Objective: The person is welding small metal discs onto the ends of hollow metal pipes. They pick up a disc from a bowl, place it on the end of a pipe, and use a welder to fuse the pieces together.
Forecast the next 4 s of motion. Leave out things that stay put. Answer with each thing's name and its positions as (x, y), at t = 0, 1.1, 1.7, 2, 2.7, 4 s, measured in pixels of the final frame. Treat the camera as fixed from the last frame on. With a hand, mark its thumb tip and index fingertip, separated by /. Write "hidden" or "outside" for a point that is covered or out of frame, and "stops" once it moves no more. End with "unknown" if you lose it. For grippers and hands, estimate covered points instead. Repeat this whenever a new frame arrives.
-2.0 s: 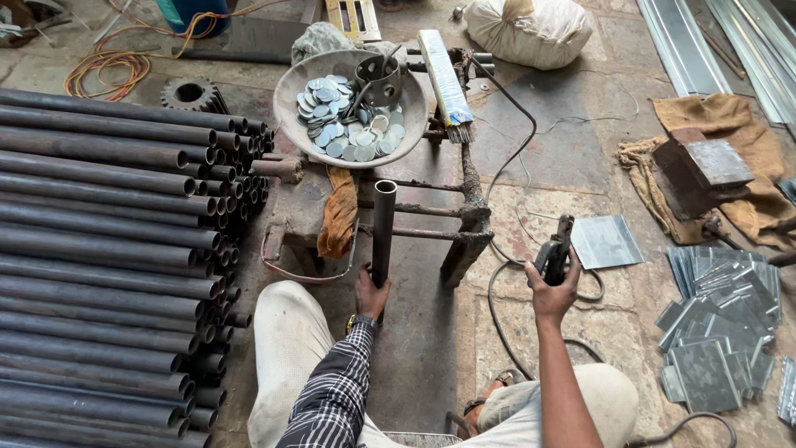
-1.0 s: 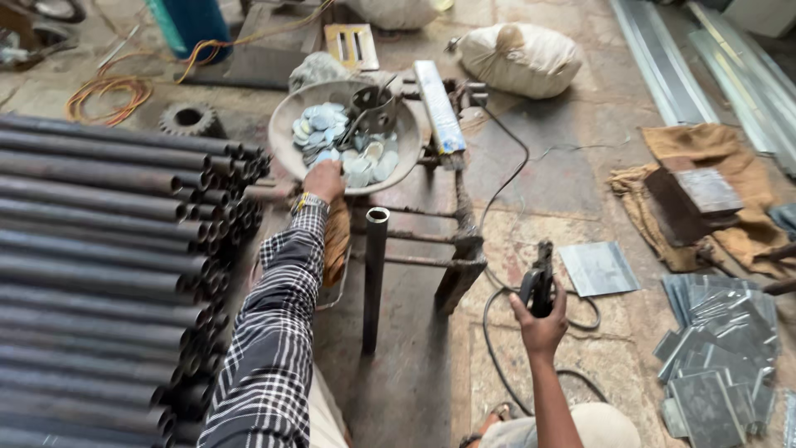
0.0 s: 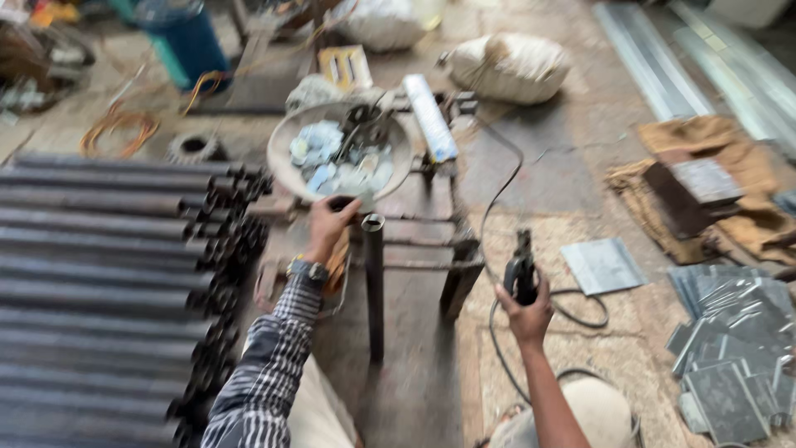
black welding electrode holder: (522, 269) (500, 271) (499, 268) (496, 269) (479, 254) (415, 262)
small round metal disc: (362, 205) (368, 222) stops
left hand: (357, 201)/(358, 202) (367, 225)/(367, 215) (368, 228)/(365, 219) (370, 230)/(365, 220) (368, 230)/(360, 222) (349, 227)/(356, 221)
right hand: (497, 287)/(531, 268) (476, 290)/(510, 264) (475, 288)/(509, 262) (473, 289)/(508, 262) (463, 277)/(492, 243) (393, 291)/(426, 250)

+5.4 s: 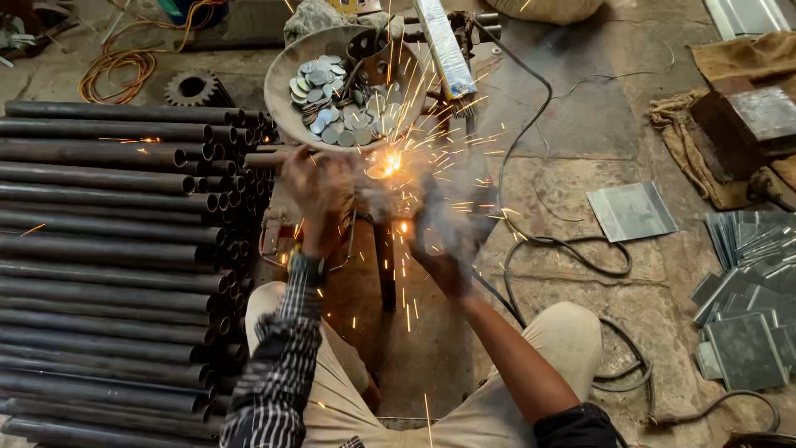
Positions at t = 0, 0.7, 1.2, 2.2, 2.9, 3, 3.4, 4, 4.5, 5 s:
dark hollow metal pipe: (384, 241) (388, 237) (400, 239) (401, 240) (407, 240) (406, 242) (406, 245) (408, 243) stops
black welding electrode holder: (432, 218) (438, 215) (429, 220) (433, 223) (442, 222) (442, 225) (441, 224) (459, 225) (472, 223) (661, 251)
small round metal disc: (381, 171) (387, 176) (401, 177) (397, 179) (410, 179) stops
left hand: (330, 185)/(326, 164) (400, 256)/(373, 241) (408, 245)/(382, 232) (413, 250)/(402, 239) (407, 253)/(402, 238) (406, 255)/(402, 238) (406, 255)/(401, 237) (407, 255)/(405, 240) (408, 255)/(402, 238) (418, 259)/(409, 245)
right hand: (412, 242)/(434, 211) (410, 243)/(453, 210) (405, 248)/(444, 212) (407, 250)/(445, 215) (414, 248)/(455, 215) (415, 249)/(455, 217) (414, 250)/(451, 216) (428, 243)/(471, 219) (443, 244)/(488, 217) (614, 246)/(683, 253)

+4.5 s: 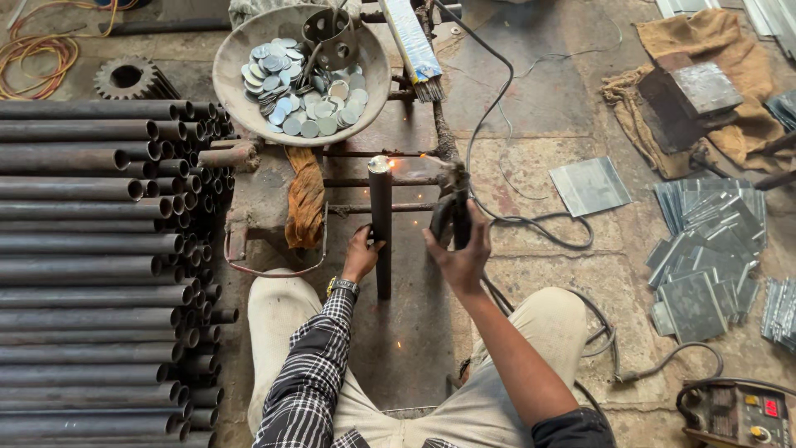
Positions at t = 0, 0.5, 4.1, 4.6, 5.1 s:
dark hollow metal pipe: hidden hidden (19, 342) (22, 346) outside
black welding electrode holder: (454, 209) (631, 226) hidden hidden (566, 200)
left hand: (382, 241)/(375, 224) (392, 245)/(382, 231) (177, 332)/(110, 347) (115, 321)/(113, 335) outside
right hand: (425, 232)/(470, 202) (589, 224)/(650, 227) unknown

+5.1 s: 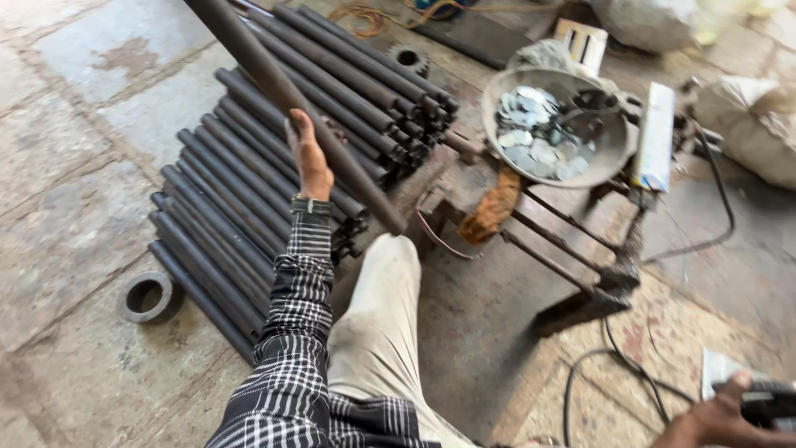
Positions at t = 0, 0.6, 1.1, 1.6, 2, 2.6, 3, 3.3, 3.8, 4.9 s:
dark hollow metal pipe: (292, 106) (562, 266) (528, 290) (534, 289) (529, 289) (549, 290) stops
black welding electrode holder: (765, 406) outside (789, 445) (781, 429) (778, 421) (783, 419) (792, 416) (785, 419) (788, 420) (751, 384)
left hand: (304, 123)/(309, 111) (542, 301)/(538, 282) (512, 315)/(510, 296) (516, 312)/(513, 293) (514, 312)/(512, 290) (531, 307)/(518, 297) (573, 221)/(563, 201) (582, 235)/(576, 232) (553, 183)/(551, 167) (583, 167)/(580, 165)
right hand: (735, 385)/outside (762, 430)/outside (755, 418)/outside (732, 402)/outside (726, 396)/(788, 433) (730, 396)/(795, 434) (738, 394)/outside (736, 396)/(793, 434) (740, 397)/(795, 433) (705, 367)/(760, 394)

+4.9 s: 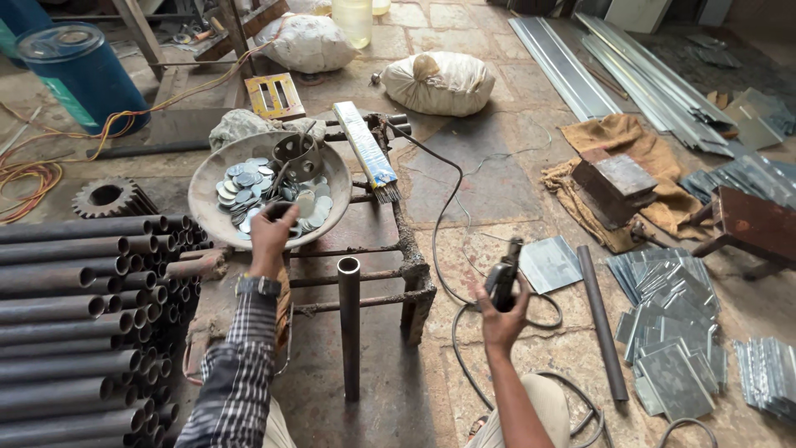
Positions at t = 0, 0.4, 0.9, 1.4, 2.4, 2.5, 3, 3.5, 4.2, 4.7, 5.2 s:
black welding electrode holder: (505, 276) (436, 285) (419, 296) (415, 292) (414, 295) (415, 296) (411, 297) (408, 298) (394, 300) stops
small round metal disc: hidden (324, 245) (327, 262) (334, 261) (352, 264) (349, 263) (343, 263) stops
left hand: (297, 210)/(295, 208) (316, 245)/(317, 239) (321, 260)/(319, 254) (336, 270)/(325, 259) (350, 275)/(351, 265) (352, 274)/(348, 264) (347, 268)/(339, 254) (339, 270)/(335, 262) (342, 270)/(333, 260) (339, 265)/(328, 255) (344, 269)/(339, 260)
right hand: (477, 289)/(515, 277) (415, 305)/(449, 276) (397, 317)/(429, 283) (395, 316)/(427, 281) (392, 319)/(424, 284) (393, 319)/(423, 284) (390, 319)/(421, 285) (386, 321)/(417, 286) (372, 328)/(404, 289) stops

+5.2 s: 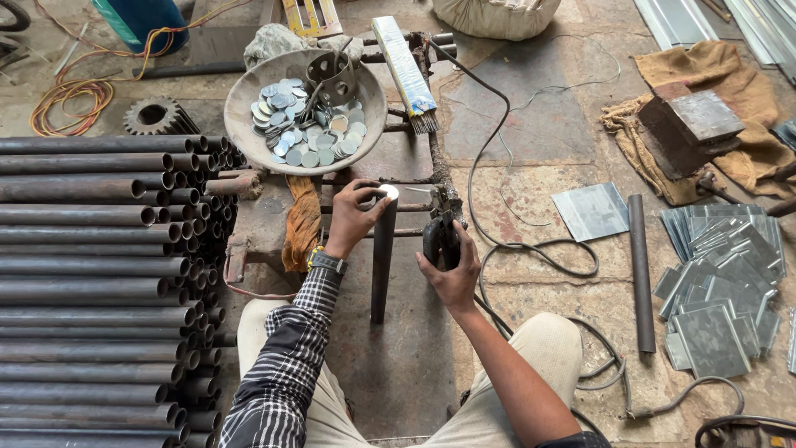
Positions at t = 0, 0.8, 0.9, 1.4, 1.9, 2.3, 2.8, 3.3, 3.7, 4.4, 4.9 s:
left hand: (388, 199)/(383, 190) (389, 199)/(382, 190) (389, 200)/(382, 192) (386, 198)/(376, 191) (370, 202)/(369, 189) (371, 204)/(371, 191) (370, 206)/(373, 191) (375, 207)/(375, 195) (356, 206)/(353, 188) (324, 262)/(332, 245) (380, 259)/(355, 245)
right hand: (416, 255)/(453, 222) (415, 257)/(452, 223) (415, 257)/(451, 223) (414, 257)/(449, 222) (411, 260)/(446, 224) (407, 261)/(443, 225) (406, 262)/(443, 225) (414, 261)/(450, 229) (408, 261)/(445, 226) (408, 266)/(441, 230) (422, 263)/(469, 233)

